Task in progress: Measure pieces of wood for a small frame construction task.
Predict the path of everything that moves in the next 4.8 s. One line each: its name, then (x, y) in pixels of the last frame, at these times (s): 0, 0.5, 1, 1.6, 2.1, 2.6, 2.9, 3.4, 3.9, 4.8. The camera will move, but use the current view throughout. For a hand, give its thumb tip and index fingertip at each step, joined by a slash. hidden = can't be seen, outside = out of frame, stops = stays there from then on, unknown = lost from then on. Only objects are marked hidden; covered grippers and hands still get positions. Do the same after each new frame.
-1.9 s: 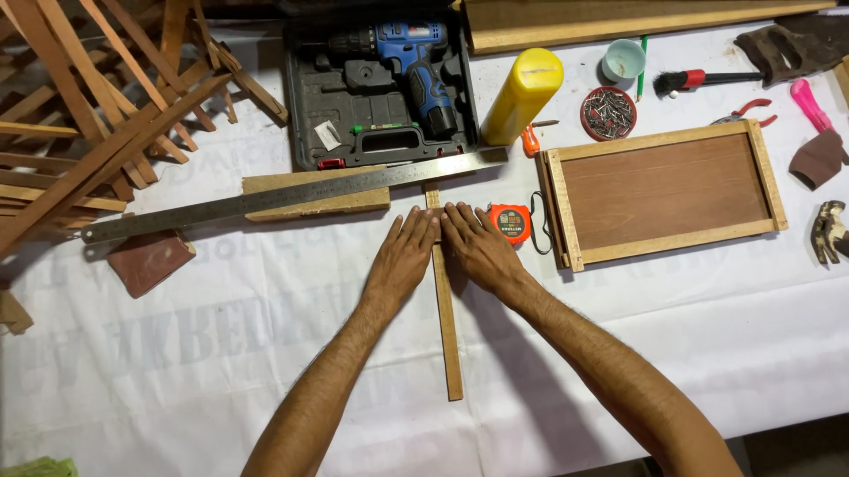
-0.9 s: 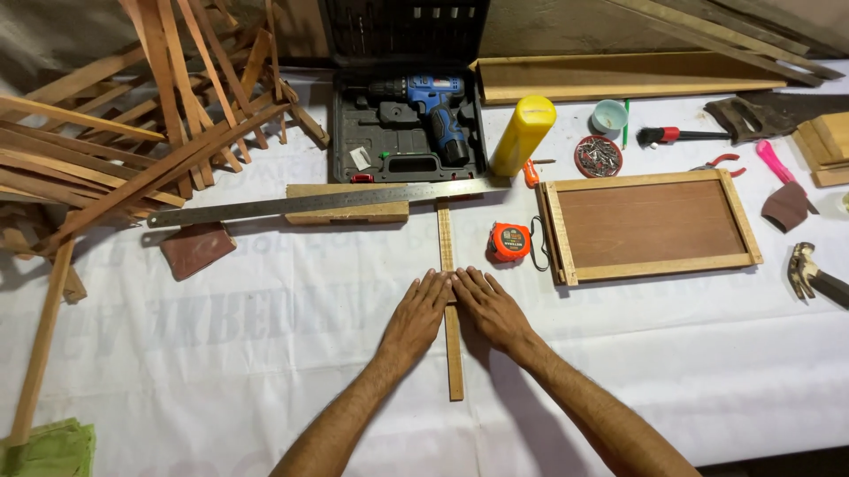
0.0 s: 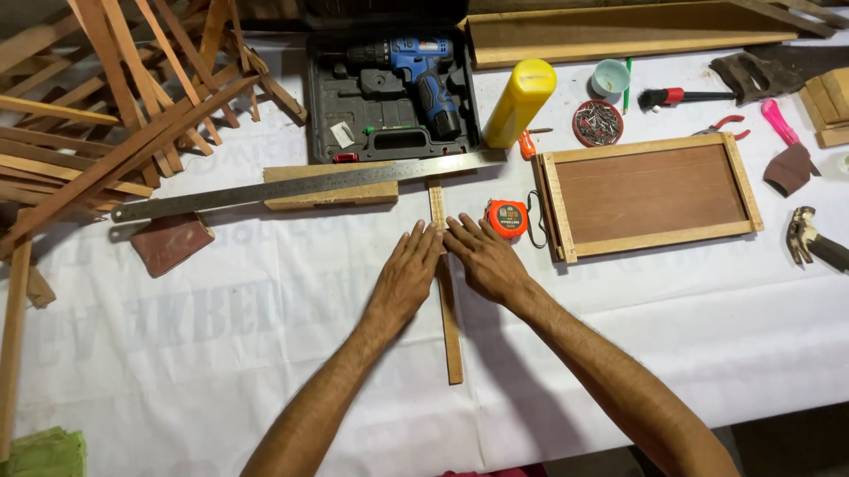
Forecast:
tan-backed sandpaper piece: (442, 249) (448, 282) (444, 221) (450, 288) (450, 269) (446, 219) (444, 252) (448, 285) (439, 202) (448, 273)
left hand: (421, 260)/(437, 231) (415, 299)/(445, 265) (414, 238)/(439, 207) (424, 300)/(444, 273) (420, 282)/(445, 256) (424, 229)/(441, 206) (419, 262)/(440, 235) (425, 299)/(442, 271) (413, 216)/(432, 191) (427, 287)/(443, 260)
right hand: (475, 256)/(445, 228) (472, 287)/(453, 259) (460, 229)/(447, 204) (475, 297)/(452, 268) (474, 278)/(454, 252) (463, 226)/(451, 202) (468, 253)/(445, 233) (475, 294)/(452, 268) (460, 214)/(443, 186) (462, 287)/(454, 257)

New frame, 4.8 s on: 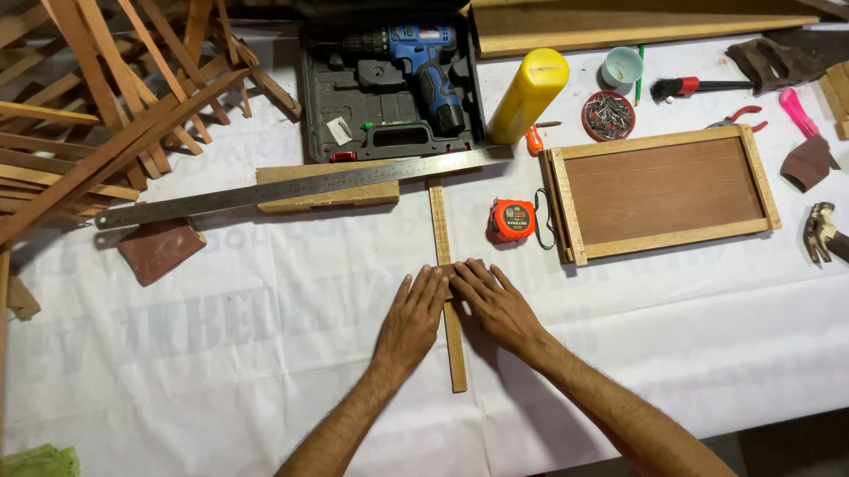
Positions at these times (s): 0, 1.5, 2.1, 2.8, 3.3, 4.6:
thin light wooden strip: (447, 282) (447, 282) (447, 282) (460, 272) (422, 296) (423, 262)
tan-backed sandpaper piece: (448, 290) (279, 283) (267, 297) (255, 312) stops
left hand: (427, 305)/(443, 277) (228, 314)/(201, 297) (252, 307)/(224, 291) (479, 270)/(435, 249) (432, 300)/(415, 309) (476, 256)/(468, 229)
right hand: (462, 304)/(454, 274) (275, 299)/(279, 284) (337, 271)/(342, 253) (484, 264)/(490, 249) (456, 281)/(444, 242) (508, 244)/(521, 200)

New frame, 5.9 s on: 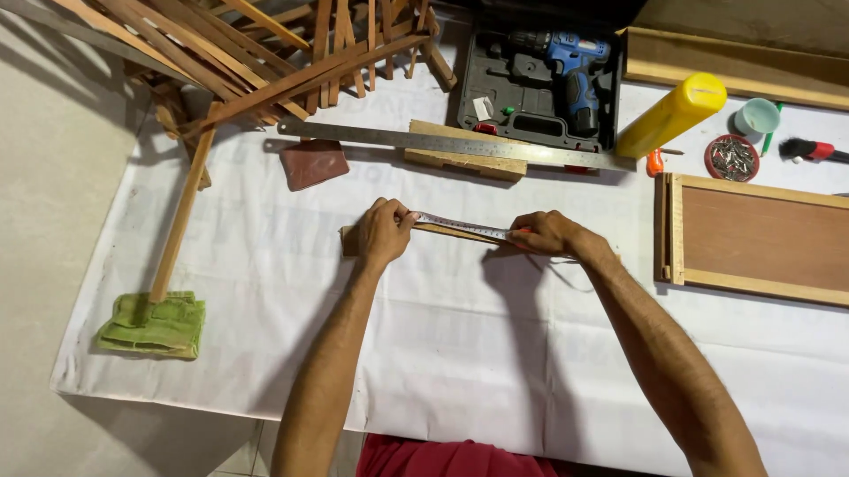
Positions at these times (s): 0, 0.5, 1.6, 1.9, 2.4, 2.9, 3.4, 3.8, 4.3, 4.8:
thin light wooden strip: (467, 235) (467, 235) (467, 235) (467, 235) (467, 235) (467, 235) (467, 235) (467, 235) (502, 247) (576, 242)
orange tape measure: (529, 236) (529, 243) (626, 261) (624, 267) (625, 270) (658, 277) (550, 240) (560, 197) (573, 197) (573, 197)
left hand: (417, 214)/(404, 219) (418, 217)/(407, 219) (528, 244)/(513, 246) (526, 245)/(512, 249) (532, 245)/(516, 248) (519, 254)/(511, 252) (522, 242)/(517, 225) (498, 232)/(495, 222) (502, 253)/(499, 239) (548, 255)/(549, 236)
right hand: (509, 235)/(513, 239) (513, 233)/(515, 236) (627, 255)/(634, 263) (637, 255)/(653, 274) (622, 260)/(651, 283) (647, 286)/(667, 261) (538, 270)/(561, 226) (542, 217)/(561, 177) (541, 266)/(543, 244) (637, 276)/(638, 264)

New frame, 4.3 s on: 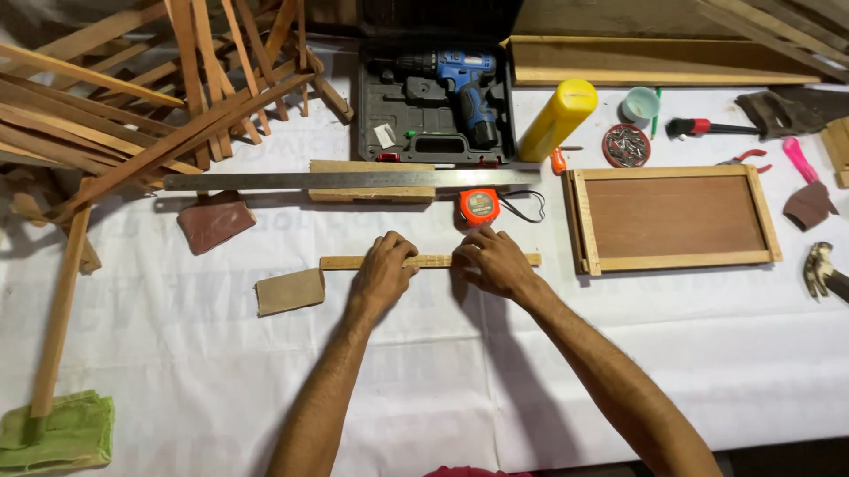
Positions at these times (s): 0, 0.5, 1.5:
thin light wooden strip: (431, 261) (496, 245) (605, 220)
left hand: (419, 271)/(414, 257) (458, 266)/(454, 248) (628, 227)/(624, 215)
right hand: (460, 276)/(458, 254) (540, 271)/(539, 259) (685, 239)/(687, 225)

